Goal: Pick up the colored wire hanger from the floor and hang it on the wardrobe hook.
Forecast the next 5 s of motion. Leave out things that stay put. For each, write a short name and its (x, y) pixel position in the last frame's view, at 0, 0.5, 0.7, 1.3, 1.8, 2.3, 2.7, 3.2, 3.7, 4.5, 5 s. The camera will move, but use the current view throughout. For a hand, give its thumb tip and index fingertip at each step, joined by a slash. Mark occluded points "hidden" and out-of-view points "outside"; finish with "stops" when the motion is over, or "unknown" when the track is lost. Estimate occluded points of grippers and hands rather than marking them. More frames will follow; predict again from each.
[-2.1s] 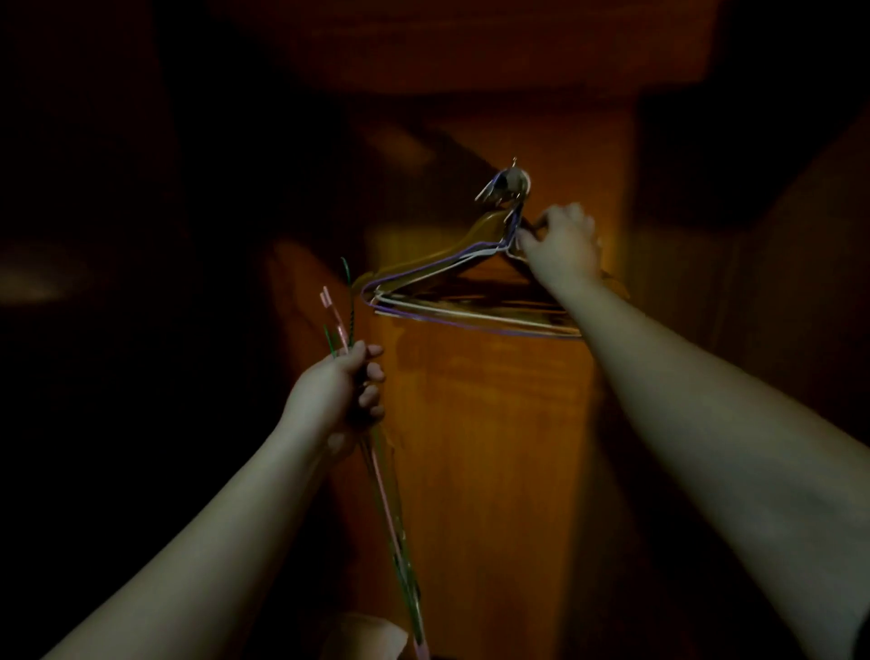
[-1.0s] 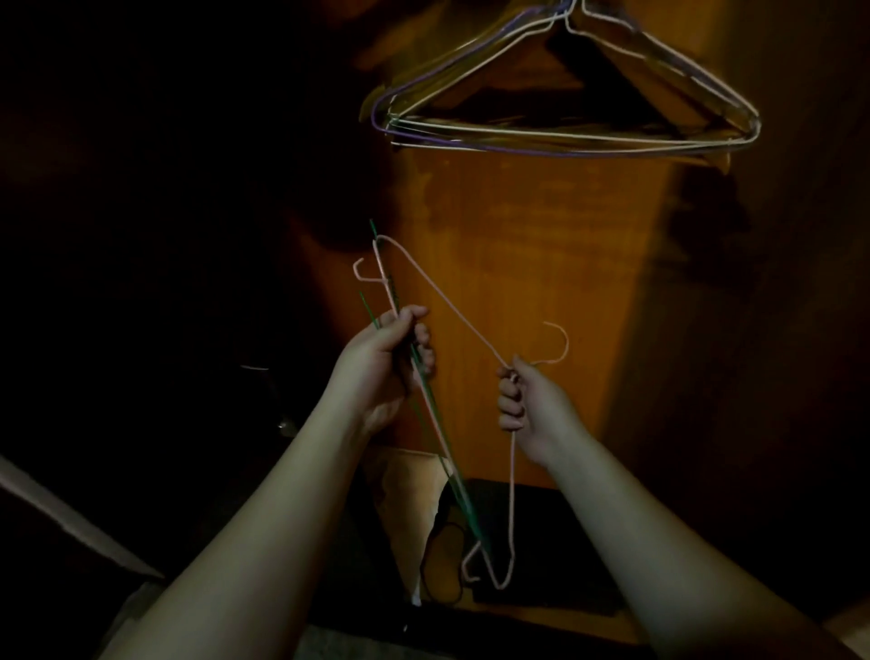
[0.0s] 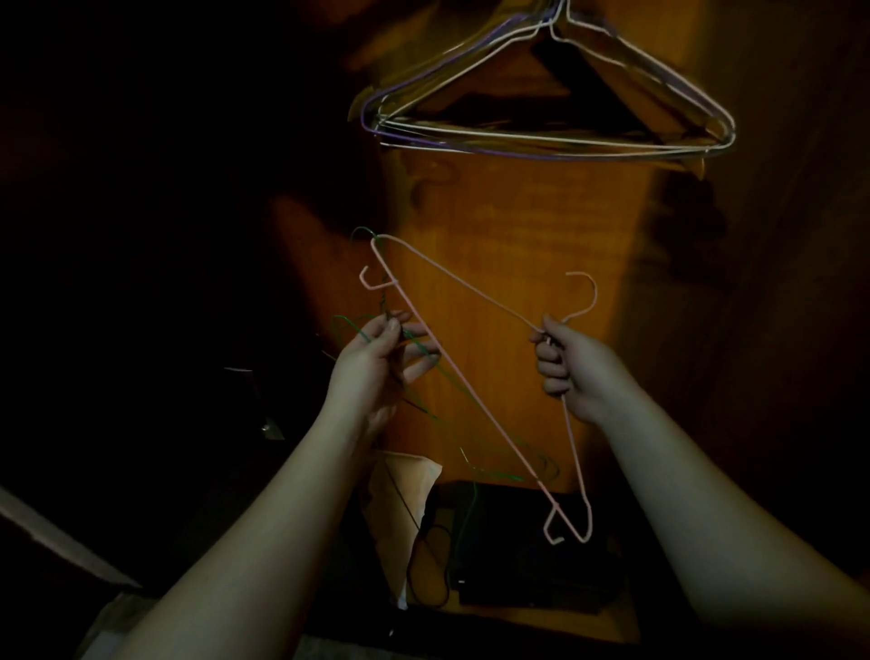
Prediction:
pink wire hanger: (496, 381) (489, 364) (486, 357) (520, 344) (538, 358) (535, 350) (556, 300) (597, 273) (631, 250) (532, 328) (699, 225)
green wire hanger: (421, 456) (420, 460) (420, 457) (426, 451) (441, 451) (453, 457) (454, 460) (454, 433) (465, 436) (479, 458) (417, 406)
green wire hanger: (415, 388) (411, 384) (417, 384) (420, 373) (432, 370) (454, 380) (451, 384) (435, 357) (434, 364) (448, 375) (388, 337)
left hand: (399, 322)/(414, 311) (407, 326)/(414, 319) (410, 322)/(420, 318) (403, 311)/(418, 299) (428, 311)/(443, 309) (453, 323)/(468, 319) (439, 325)/(452, 322) (402, 300)/(416, 294) (395, 308)/(405, 300) (422, 306)/(435, 297) (368, 269)/(386, 261)
right hand: (543, 315)/(532, 338) (537, 288)/(524, 316) (535, 279)/(521, 308) (576, 273)/(557, 299) (599, 288)/(574, 315) (599, 278)/(573, 308) (640, 261)/(606, 286) (700, 243)/(662, 264) (741, 228)/(699, 247) (606, 269)/(585, 295) (757, 110)/(731, 147)

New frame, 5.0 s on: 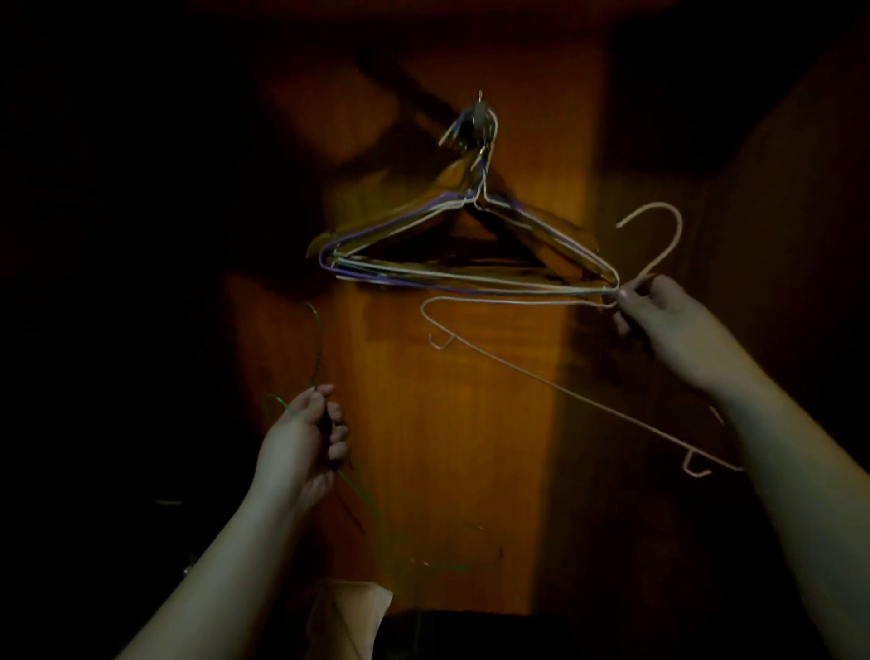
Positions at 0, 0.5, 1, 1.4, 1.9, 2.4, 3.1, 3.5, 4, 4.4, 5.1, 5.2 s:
pink wire hanger: (598, 361) (541, 224) (484, 238) (485, 246) (465, 250) (479, 251) stops
green wire hanger: (360, 538) (361, 444) (343, 441) (339, 450) (340, 455) (353, 543) (385, 617) (422, 604) (458, 585) (478, 591) (521, 569) (523, 553)
green wire hanger: (333, 463) (311, 366) (304, 360) (299, 369) (297, 371) (309, 446) (323, 506) (324, 526) (342, 542) (391, 583) (397, 638) (411, 645)
left hand: (316, 394)/(334, 387) (298, 292)/(315, 285) (291, 282)/(309, 275) (286, 289)/(306, 279) (284, 292)/(304, 284) (312, 370)/(328, 360) (320, 448)/(335, 435) (312, 463)/(329, 452) (354, 476)/(371, 482) (401, 494)/(396, 502) (394, 538)/(409, 554) (400, 544)/(414, 565)
right hand: (620, 284)/(608, 306) (565, 119)/(551, 153) (492, 148)/(491, 175) (492, 160)/(494, 187) (478, 170)/(495, 191) (451, 371)/(452, 395) outside/(427, 653) (483, 627)/(471, 611) (508, 550)/(501, 562) (518, 533)/(518, 572) (532, 501)/(553, 543) (532, 487)/(553, 529)

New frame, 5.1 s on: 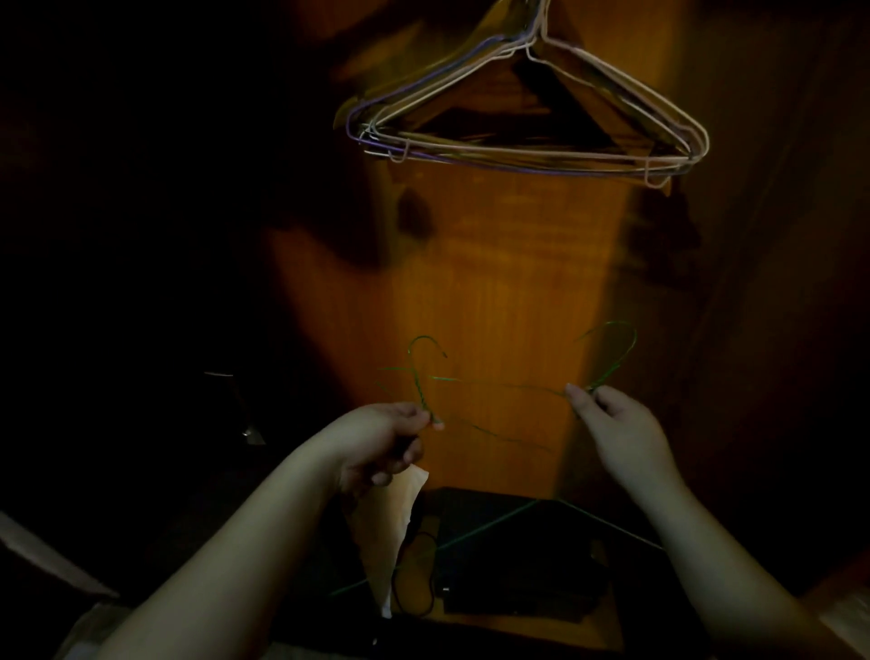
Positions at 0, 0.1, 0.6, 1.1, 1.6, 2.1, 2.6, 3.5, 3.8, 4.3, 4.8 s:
green wire hanger: (551, 449) (554, 435) (609, 360) (637, 176) (570, 67) (558, 73) (537, 112) (530, 117) stops
green wire hanger: (428, 497) (441, 503) (390, 477) (389, 320) (374, 237) (361, 238) (360, 240) (364, 276) (385, 335) (439, 402) (452, 423)
left hand: (426, 415)/(441, 430) (432, 420)/(446, 439) (398, 395)/(406, 414) (388, 249)/(389, 269) (375, 160)/(378, 171) (342, 154)/(362, 171) (342, 156)/(360, 175) (351, 192)/(363, 213) (376, 263)/(385, 283) (451, 335)/(455, 355) (454, 334)/(464, 345)
right hand: (568, 388)/(586, 428) (569, 375)/(587, 415) (630, 298)/(634, 319) (678, 46)/(672, 78) outside outside outside/(559, 16) outside (582, 89)/(575, 108) (454, 413)/(462, 438) (444, 414)/(439, 428)

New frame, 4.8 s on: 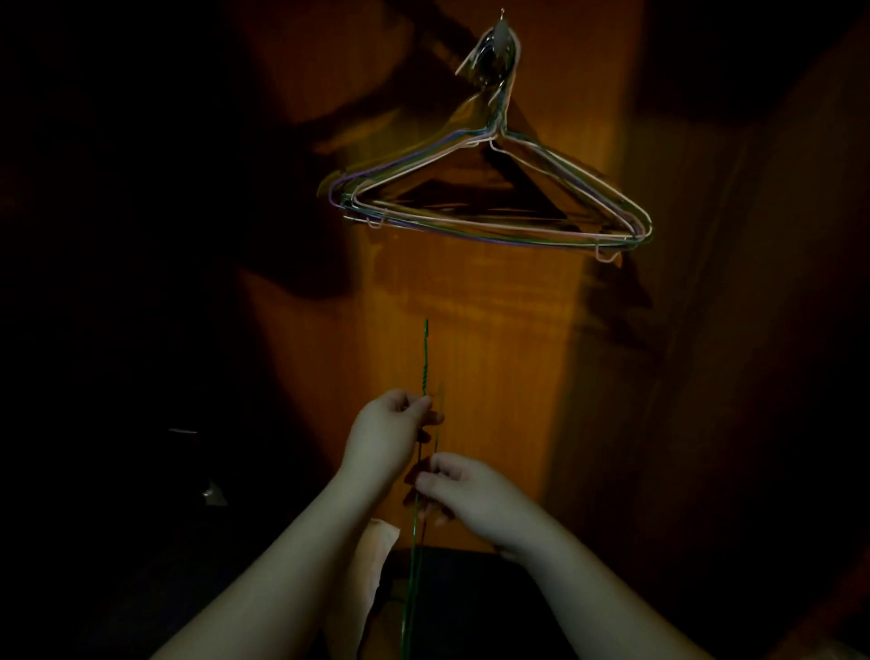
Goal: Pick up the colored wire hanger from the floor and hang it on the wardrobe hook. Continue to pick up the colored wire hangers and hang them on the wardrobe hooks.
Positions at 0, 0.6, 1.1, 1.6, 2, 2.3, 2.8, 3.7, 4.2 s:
green wire hanger: (421, 483) (460, 409) (523, 265) (520, 145) (497, 187) (498, 191) (493, 195) (476, 202) hidden
left hand: (425, 393)/(434, 403) (432, 374)/(427, 380) (381, 261)/(383, 268) (346, 147)/(349, 147) (337, 189)/(337, 186) (351, 193)/(347, 190) (356, 196)/(348, 201) (400, 440)/(398, 427) outside
right hand: (413, 474)/(409, 488) (483, 377)/(475, 372) (570, 205)/(560, 203) (575, 70)/(565, 79) (545, 112)/(538, 128) (538, 120)/(545, 137) (532, 128)/(552, 138) (573, 480)/(573, 471) outside

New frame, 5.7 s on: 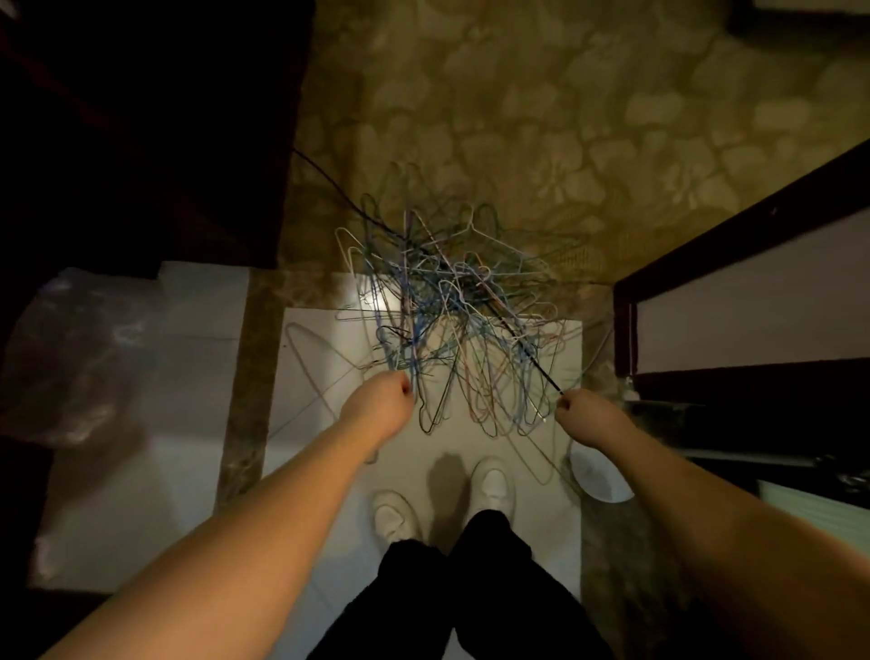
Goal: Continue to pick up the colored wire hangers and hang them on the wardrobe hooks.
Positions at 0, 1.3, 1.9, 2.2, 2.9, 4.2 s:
bunch of colored wire hangers: (469, 347) (469, 347) (503, 355) (506, 346) (481, 300) (481, 290)
left hand: (407, 390)/(407, 398) (496, 345)/(496, 350) (501, 353)/(493, 348) (529, 332)/(500, 335) (497, 288)/(496, 285) (497, 259)/(508, 263)
right hand: (559, 407)/(562, 415) (552, 360)/(545, 370) (520, 342)/(525, 350) (529, 320)/(521, 330) (516, 279)/(523, 288) (512, 255)/(520, 278)

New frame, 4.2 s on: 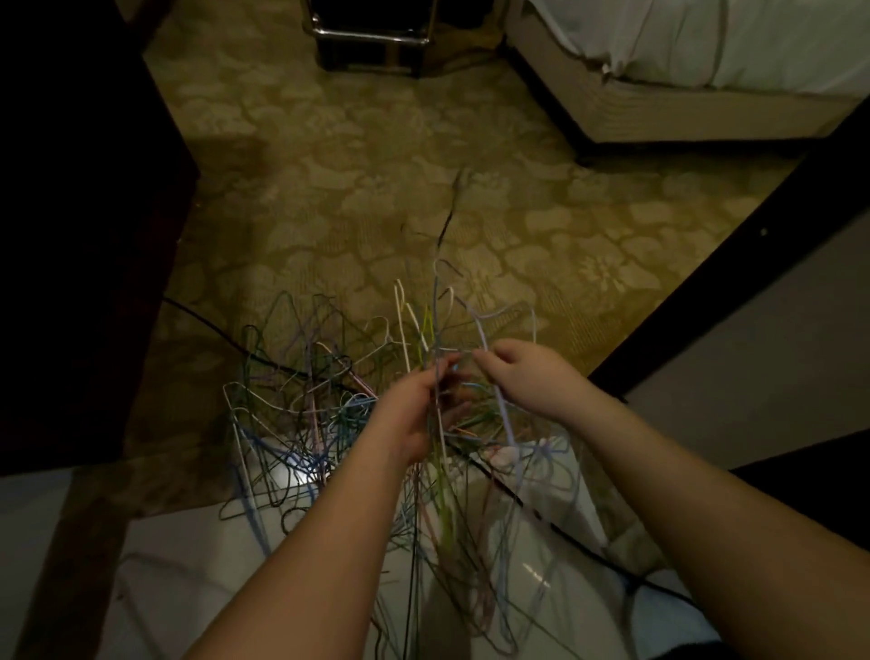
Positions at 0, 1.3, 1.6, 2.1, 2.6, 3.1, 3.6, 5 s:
bunch of colored wire hangers: (442, 401) (328, 417) (342, 404) (353, 392) (376, 381) (414, 389) (381, 401) (326, 398)
blue wire hanger: hidden (456, 411) (476, 374) (499, 377) (546, 349) (447, 361) (405, 414) (355, 413)
left hand: (449, 363)/(466, 365) (353, 383)/(352, 389) (358, 364)/(359, 370) (364, 351)/(372, 354) (393, 345)/(400, 346) (439, 344)/(446, 356) (414, 389)/(418, 401) (362, 377)/(375, 362)
right hand: (470, 349)/(491, 380) (501, 400)/(511, 411) (528, 352)/(525, 361) (563, 345)/(555, 349) (602, 334)/(594, 334) (443, 374)/(442, 382) (450, 353)/(457, 310) (370, 254)/(378, 266)

